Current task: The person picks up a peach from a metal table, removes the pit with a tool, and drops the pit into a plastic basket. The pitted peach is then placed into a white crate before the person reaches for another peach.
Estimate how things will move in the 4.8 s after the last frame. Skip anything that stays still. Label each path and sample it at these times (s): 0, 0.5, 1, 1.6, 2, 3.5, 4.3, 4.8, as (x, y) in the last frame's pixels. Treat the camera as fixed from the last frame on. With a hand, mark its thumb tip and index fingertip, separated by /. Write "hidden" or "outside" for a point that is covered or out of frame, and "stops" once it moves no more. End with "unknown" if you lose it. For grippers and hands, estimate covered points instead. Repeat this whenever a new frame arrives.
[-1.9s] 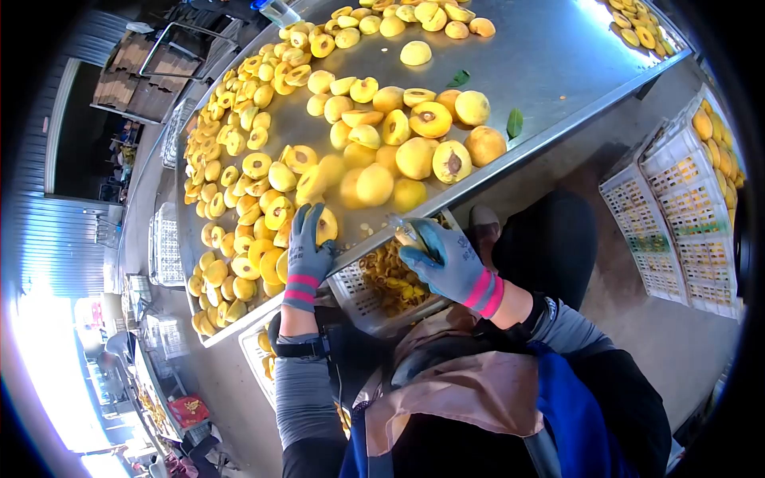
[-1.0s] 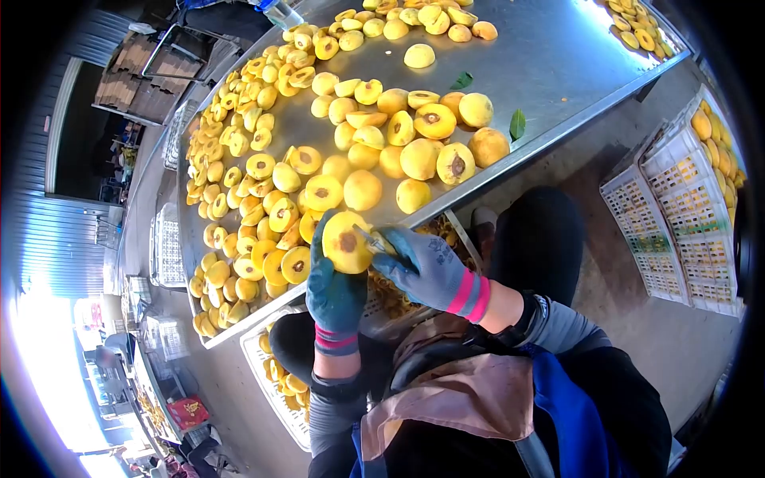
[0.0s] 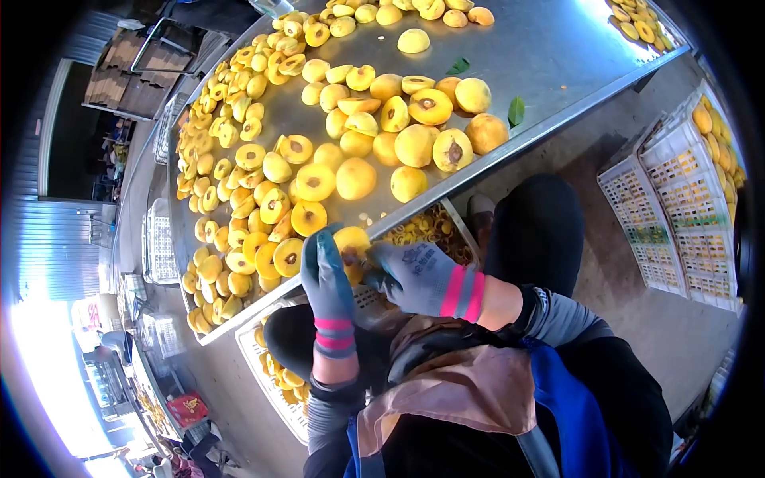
pitting tool: (372, 258) (394, 286) (413, 278) (398, 229) (368, 230) (363, 268) (387, 285) (400, 252)
yellow peach half: (355, 178) (355, 178) (355, 178) (360, 175) (341, 226) (340, 251) (300, 314) hidden
left hand: (325, 240)/(333, 228) (320, 257)/(330, 232) (248, 365)/(244, 360) (374, 184)/(353, 154) (300, 234)/(330, 192) (328, 251)/(328, 233) (272, 320)/(275, 296) (327, 252)/(309, 234)
right hand: (376, 278)/(371, 256) (382, 269)/(365, 292) (415, 292)/(414, 275) (397, 254)/(395, 218) (369, 253)/(372, 218) (370, 300)/(372, 288) (392, 290)/(391, 293) (402, 273)/(403, 247)

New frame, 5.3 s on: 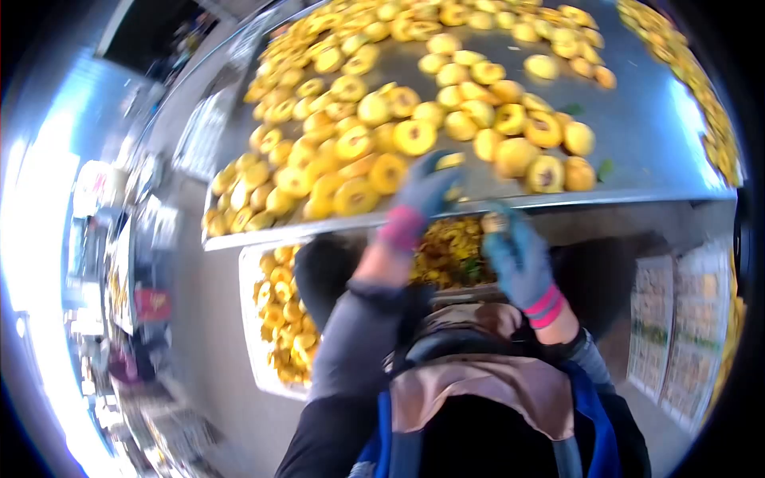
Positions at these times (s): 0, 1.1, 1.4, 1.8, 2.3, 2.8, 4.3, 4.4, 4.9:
pitting tool: (494, 223) (490, 266) (453, 268) (469, 239) (500, 209) (470, 211) (453, 243) (459, 245) (454, 260)
yellow peach half: (451, 170) (425, 230) (288, 279) hidden hidden hidden hidden hidden hidden
yellow peach half: (460, 125) (460, 125) (460, 125) (460, 125) (459, 156) (439, 197) (443, 218) (417, 214) (250, 314)
left hand: (453, 173)/(452, 158) (432, 238)/(414, 207) (290, 273)/(295, 257) (438, 171)/(447, 137) (463, 148)/(469, 138) (423, 191)/(440, 165) (428, 208)/(438, 192) (399, 200)/(419, 191) (228, 306)/(252, 299)
right hand: (489, 241)/(493, 210) (495, 246)/(463, 257) (454, 283)/(456, 268) (463, 257)/(468, 225) (493, 229)/(503, 200) (469, 234)/(479, 203) (462, 246)/(445, 240) (468, 243)/(448, 248) (460, 271)/(464, 250)

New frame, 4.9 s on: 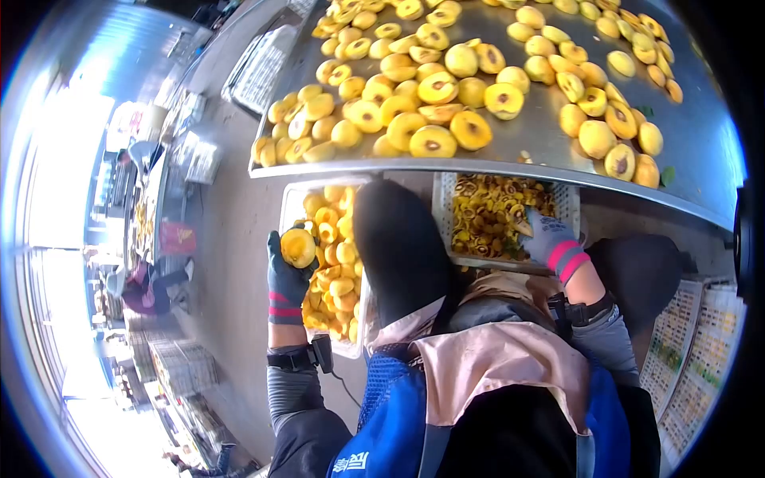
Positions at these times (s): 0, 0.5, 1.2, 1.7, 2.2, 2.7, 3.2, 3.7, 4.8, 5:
pitting tool: (522, 226) (519, 232) (514, 218) (525, 198) (529, 138) (540, 147) (528, 163) (514, 173) (515, 190) (515, 200)
yellow peach half: (438, 87) (438, 87) (438, 87) (435, 93) (483, 95) (520, 130) (523, 145) (508, 150) (511, 166) (514, 175)
left hand: (276, 235)/(304, 230) (346, 327)/(339, 320) (394, 105)/(392, 90) (437, 102)/(438, 81) (488, 96)/(482, 67) (518, 127)/(505, 98) (513, 121)/(522, 118) (502, 137)/(497, 118) (514, 162)/(506, 147) (521, 173)/(515, 153)
right hand: (528, 238)/(533, 218) (517, 242)/(521, 226) (514, 229)/(522, 223) (526, 214)/(531, 196) (529, 164)/(540, 139) (534, 171)/(545, 153) (524, 187)/(536, 164) (515, 194)/(520, 178) (524, 203)/(523, 193) (524, 206)/(515, 199)

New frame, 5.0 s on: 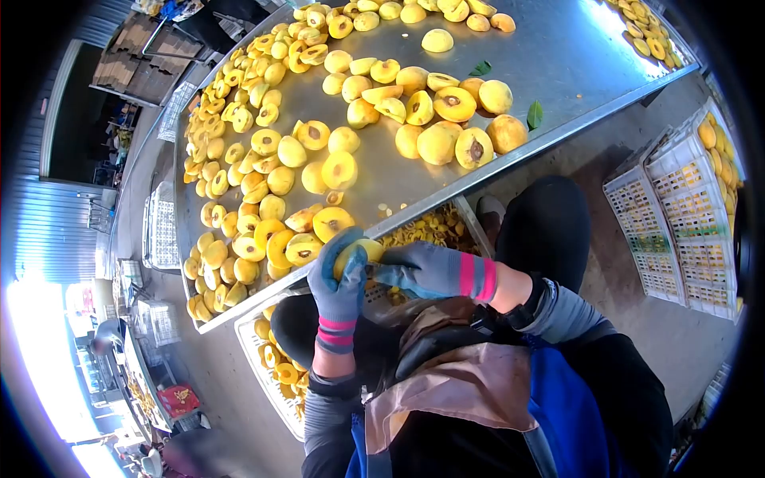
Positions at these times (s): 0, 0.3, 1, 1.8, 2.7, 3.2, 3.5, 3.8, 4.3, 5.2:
pitting tool: (373, 271) (380, 276) (379, 264) (378, 247) (366, 233) (368, 237) (369, 249) (371, 258) (408, 279) (389, 269)
yellow peach half: (292, 151) (292, 151) (292, 151) (288, 179) (339, 236) (349, 236) (354, 244) (355, 242) (366, 247) hidden
left hand: (360, 251)/(350, 233) (364, 258)/(358, 238) (259, 375)/(261, 373) (281, 191)/(282, 156) (324, 240)/(313, 212) (323, 247)/(324, 218) (327, 236)/(343, 218) (337, 241)/(338, 223) (345, 251)/(348, 228) (256, 193)/(244, 170)
right hand: (380, 274)/(376, 268) (386, 282)/(386, 283) (434, 275)/(434, 272) (381, 263)/(380, 244) (375, 249)/(378, 230) (377, 257)/(377, 234) (377, 268)/(377, 246) (377, 270)/(380, 253) (389, 259)/(378, 281) (396, 282)/(398, 266)

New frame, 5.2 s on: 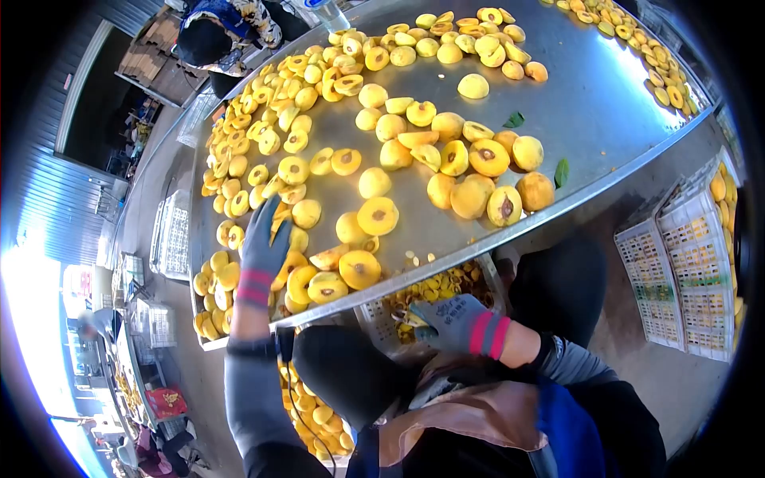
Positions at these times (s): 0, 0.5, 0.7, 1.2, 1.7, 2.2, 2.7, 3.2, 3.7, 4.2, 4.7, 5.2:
pitting tool: (414, 318) (400, 309) (404, 286) (405, 280) (407, 287) (409, 296) (407, 311) (418, 313) (425, 315) (426, 314) (424, 238) (413, 298)
yellow peach half: (345, 161) (359, 194) (345, 196) (379, 276) (388, 279) (393, 288) (390, 288) (414, 294) (323, 353) hidden hidden hidden
yellow peach half: (322, 161) (322, 161) (322, 161) (322, 161) (322, 161) (322, 161) (322, 161) (322, 161) (322, 161) (322, 161) (374, 235) (402, 277)
left hand: (285, 227)/(273, 202) (363, 205)/(350, 180) (353, 206)/(344, 174) (369, 273)/(373, 243) (367, 273)/(381, 250) (363, 266)/(385, 257) (381, 287)/(377, 266) (404, 291)/(407, 275) (315, 346)/(299, 333) (295, 246)/(278, 217) (377, 240)/(368, 213) (400, 279)/(388, 259)
right hand: (421, 331)/(422, 315) (409, 324)/(397, 297) (411, 311)/(406, 276) (409, 304)/(410, 275) (416, 310)/(412, 279) (413, 317)/(415, 293) (411, 322)/(406, 316) (424, 316)/(418, 314) (435, 323)/(435, 309) (441, 322)/(438, 313) (415, 269)/(420, 233) (409, 310)/(411, 285)

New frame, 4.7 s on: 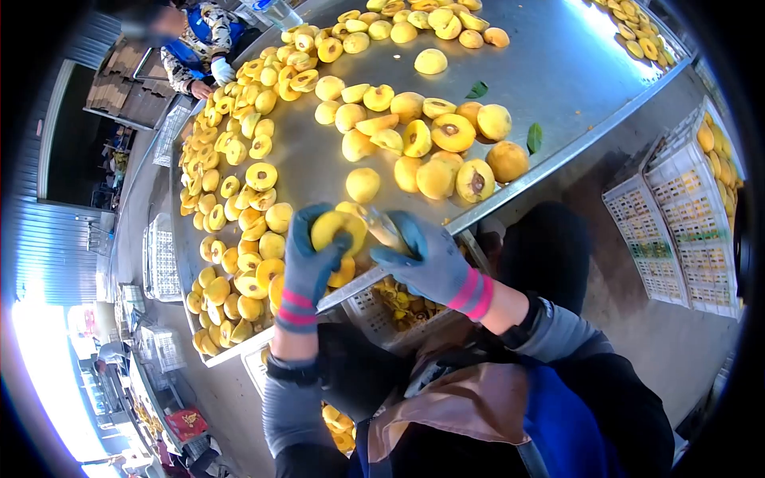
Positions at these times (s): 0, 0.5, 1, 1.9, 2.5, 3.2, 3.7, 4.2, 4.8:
pitting tool: (385, 229) (383, 293) (378, 276) (386, 295) (391, 302) (408, 321) (394, 296) (373, 248) (390, 260)
yellow peach half: (338, 232) (369, 271) (360, 275) (365, 276) (376, 285) hidden hidden hidden hidden
yellow peach half: (261, 176) (261, 176) (261, 176) (261, 176) (261, 176) (261, 176) (267, 178) (296, 200) (353, 280)
left hand: (341, 237)/(329, 211) (369, 274)/(354, 255) (343, 277)/(347, 256) (349, 278)/(354, 257) (374, 285)/(371, 269) (255, 354)/(247, 348) (264, 167)/(250, 165) (293, 201)/(288, 183) (316, 284)/(342, 254)
right hand: (379, 263)/(380, 225) (381, 306)/(378, 279) (390, 304)/(386, 273) (392, 315)/(384, 290) (399, 313)/(397, 295) (420, 326)/(419, 314) (395, 305)/(398, 292) (373, 275)/(372, 252) (387, 289)/(387, 253)

